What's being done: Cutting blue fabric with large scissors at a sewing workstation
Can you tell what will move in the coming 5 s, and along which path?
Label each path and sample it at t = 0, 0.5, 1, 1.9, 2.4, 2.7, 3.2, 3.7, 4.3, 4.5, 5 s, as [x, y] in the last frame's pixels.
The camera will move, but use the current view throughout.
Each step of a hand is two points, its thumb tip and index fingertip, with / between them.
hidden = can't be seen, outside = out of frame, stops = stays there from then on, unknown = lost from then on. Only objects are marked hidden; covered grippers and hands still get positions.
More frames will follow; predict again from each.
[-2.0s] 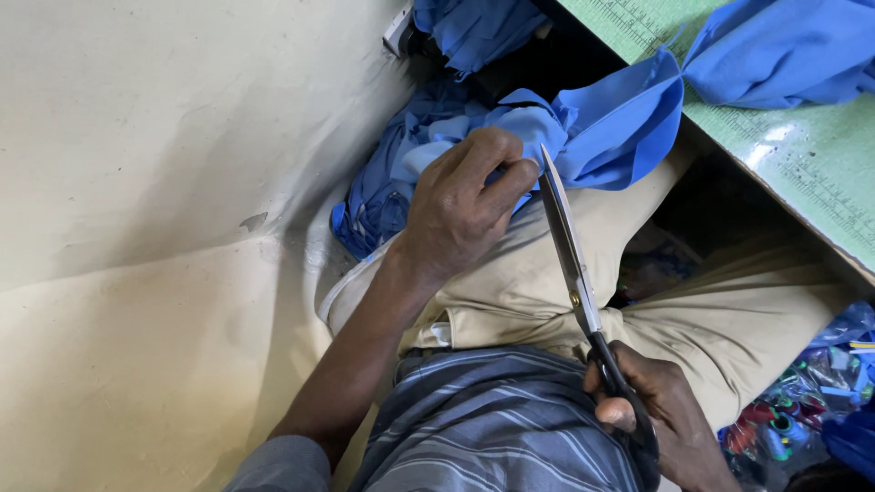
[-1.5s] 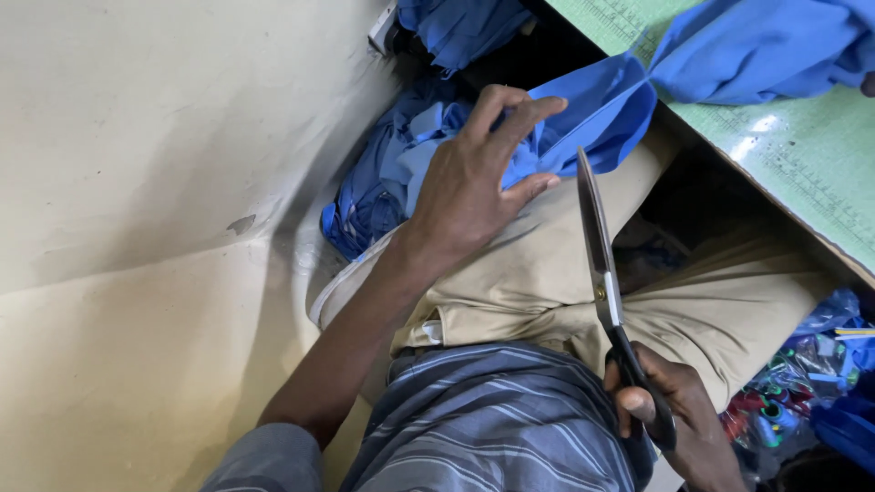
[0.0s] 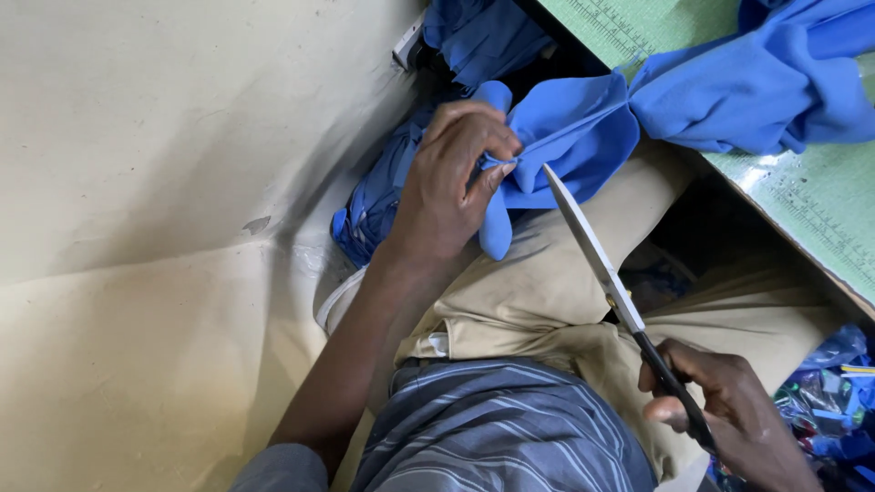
large black-handled scissors: [621, 301] [637, 316] [608, 311] [652, 327] [603, 325] [552, 309] [561, 283] [581, 281] [625, 316] [601, 319] [580, 310]
chain of stitched blue fabric pieces: [595, 130] [665, 139] [656, 142] [668, 141] [641, 176] [615, 169] [594, 150] [587, 155] [638, 158] [641, 164] [634, 150]
left hand: [501, 165]/[503, 162] [575, 172]/[588, 154] [550, 145]/[557, 179] [593, 164]/[591, 152] [505, 184]/[499, 169] [476, 184]/[480, 168] [459, 148]/[466, 144] [460, 139]/[464, 164] [547, 192]/[521, 197] [542, 177]/[546, 167] [529, 151]/[529, 182]
right hand: [641, 399]/[643, 399] [672, 418]/[622, 405] [658, 417]/[606, 407] [675, 430]/[629, 416] [617, 417]/[608, 429] [582, 403]/[565, 402] [599, 395]/[579, 376] [593, 388]/[611, 372] [640, 412]/[626, 418] [628, 416]/[599, 416] [619, 415]/[574, 400]

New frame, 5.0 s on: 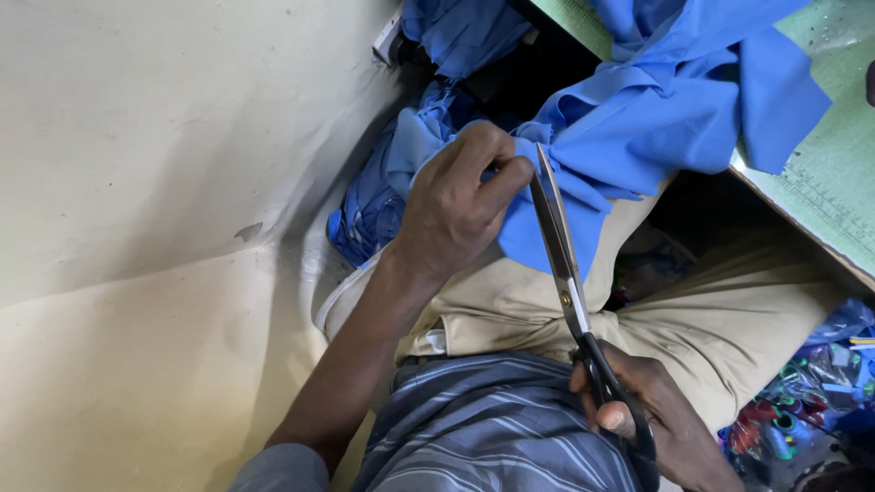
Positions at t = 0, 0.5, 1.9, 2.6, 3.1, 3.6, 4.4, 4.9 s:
large black-handled scissors: [573, 302] [583, 298] [581, 289] [587, 283] [641, 310] [610, 338] [595, 309] [609, 314]
chain of stitched blue fabric pieces: [615, 137] [611, 131] [609, 103] [597, 107] [627, 107] [639, 138] [612, 123] [608, 118]
left hand: [509, 144]/[511, 175] [512, 155]/[509, 158] [469, 136]/[476, 158] [465, 145]/[462, 161] [559, 177]/[543, 176] [577, 175]/[583, 162] [550, 155]/[550, 168] [546, 156]/[538, 165]
right hand: [615, 409]/[573, 393] [591, 394]/[602, 401] [608, 394]/[598, 379] [610, 379]/[624, 381] [662, 415]/[629, 403] [651, 444]/[598, 428] [621, 417]/[592, 401] [628, 411]/[616, 417]

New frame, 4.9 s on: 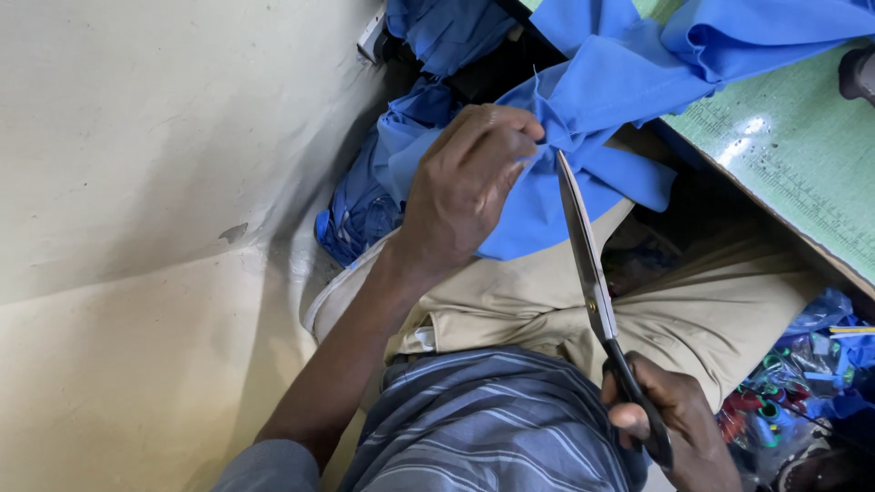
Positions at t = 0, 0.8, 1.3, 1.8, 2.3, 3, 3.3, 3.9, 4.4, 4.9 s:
large black-handled scissors: [599, 307] [623, 342] [564, 318] [575, 291] [593, 297] [613, 329] [590, 324] [583, 331] [593, 327] [633, 335]
chain of stitched blue fabric pieces: [595, 109] [653, 153] [604, 137] [590, 125] [597, 131] [657, 122] [632, 117] [626, 119] [616, 121] [625, 115]
left hand: [533, 149]/[526, 157] [546, 199]/[549, 198] [463, 167]/[479, 152] [448, 152]/[463, 176] [486, 167]/[474, 160] [586, 171]/[587, 155] [552, 167]/[552, 168] [549, 180]/[552, 198] [540, 166]/[537, 183] [589, 159]/[580, 154]
right hand: [618, 403]/[607, 409] [647, 458]/[616, 434] [591, 418]/[569, 406] [597, 405]/[596, 383] [610, 392]/[618, 390] [636, 436]/[596, 416] [626, 430]/[571, 412] [609, 439]/[568, 416] [598, 428]/[594, 427] [639, 437]/[606, 422]

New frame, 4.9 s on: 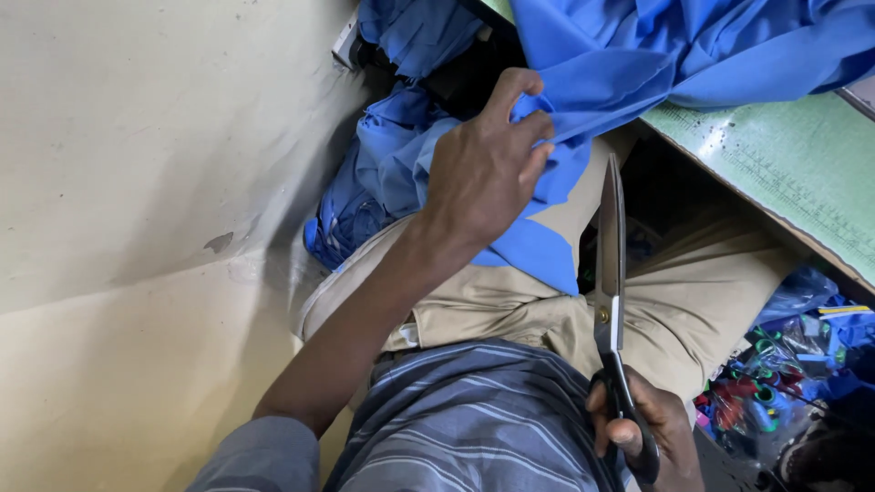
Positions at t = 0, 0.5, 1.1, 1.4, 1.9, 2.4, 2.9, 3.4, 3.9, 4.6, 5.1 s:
large black-handled scissors: [608, 318] [544, 307] [548, 286] [557, 287] [572, 277] [594, 305] [601, 310] [600, 290] [567, 307] [576, 306] [637, 318]
chain of stitched blue fabric pieces: [581, 102] [563, 133] [544, 115] [547, 115] [542, 114] [550, 121] [597, 110] [594, 109] [574, 118] [572, 113] [601, 117]
left hand: [551, 148]/[542, 143] [459, 175]/[459, 159] [424, 144]/[438, 167] [428, 151]/[445, 172] [438, 158]/[445, 170] [452, 150]/[447, 149] [530, 144]/[531, 129] [538, 149]/[532, 152] [503, 136]/[505, 175] [506, 144]/[513, 132] [567, 153]/[556, 143]
right hand: [616, 417]/[588, 407] [563, 405]/[555, 406] [580, 392]/[566, 371] [596, 397]/[582, 376] [589, 382]/[598, 365] [632, 398]/[614, 400] [617, 409]/[593, 399] [629, 387]/[588, 378] [604, 408]/[555, 391] [592, 397]/[583, 401] [648, 422]/[608, 406]

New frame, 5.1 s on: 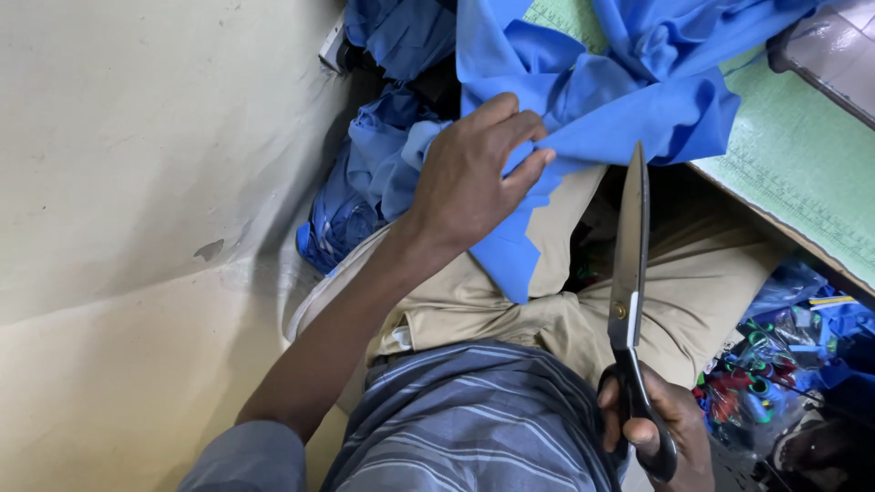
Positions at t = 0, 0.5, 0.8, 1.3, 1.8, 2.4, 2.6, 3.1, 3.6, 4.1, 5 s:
large black-handled scissors: [625, 314] [525, 309] [516, 297] [548, 278] [569, 283] [604, 291] [589, 293] [583, 285] [583, 289] [647, 309] [519, 295]
chain of stitched blue fabric pieces: [581, 116] [558, 121] [530, 137] [514, 133] [524, 136] [585, 107] [578, 102] [576, 94] [570, 89] [622, 77] [548, 119]
left hand: [549, 153]/[538, 143] [435, 164]/[424, 153] [425, 165]/[426, 160] [412, 152]/[417, 167] [439, 164]/[418, 161] [546, 155]/[550, 126] [549, 137]/[545, 126] [552, 128]/[541, 155] [537, 120]/[534, 124] [616, 119]/[597, 117] [399, 159]/[412, 146]
right hand: [638, 419]/[600, 404] [543, 407]/[537, 403] [542, 406]/[526, 376] [562, 394]/[576, 363] [585, 380]/[599, 369] [633, 395]/[590, 383] [628, 396]/[573, 384] [607, 386]/[576, 383] [608, 385]/[584, 396] [657, 414]/[611, 398] [546, 402]/[527, 379]

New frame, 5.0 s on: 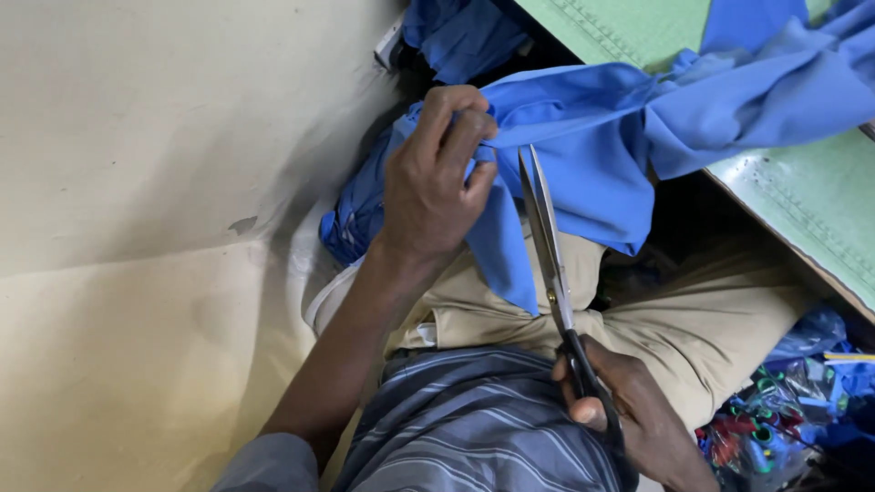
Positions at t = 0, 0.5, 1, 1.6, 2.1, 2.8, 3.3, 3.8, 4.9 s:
large black-handled scissors: [559, 299] [588, 284] [603, 301] [636, 317] [583, 350] [579, 312] [596, 317] [668, 333] [543, 282]
chain of stitched blue fabric pieces: [622, 130] [602, 127] [611, 127] [679, 134] [613, 158] [599, 148] [597, 142] [649, 129] [560, 139]
left hand: [465, 151]/[485, 139] [471, 142]/[488, 155] [494, 143]/[488, 136] [631, 157]/[630, 120] [550, 171]/[543, 163] [529, 160]/[525, 192] [533, 153]/[527, 152] [597, 146]/[599, 139] [426, 138]/[438, 156]
right hand: [580, 404]/[554, 384] [595, 385]/[603, 375] [616, 399]/[621, 397] [637, 407]/[610, 405] [620, 454]/[582, 444] [589, 419]/[577, 405] [599, 420]/[602, 416] [670, 439]/[627, 417] [566, 396]/[550, 366]

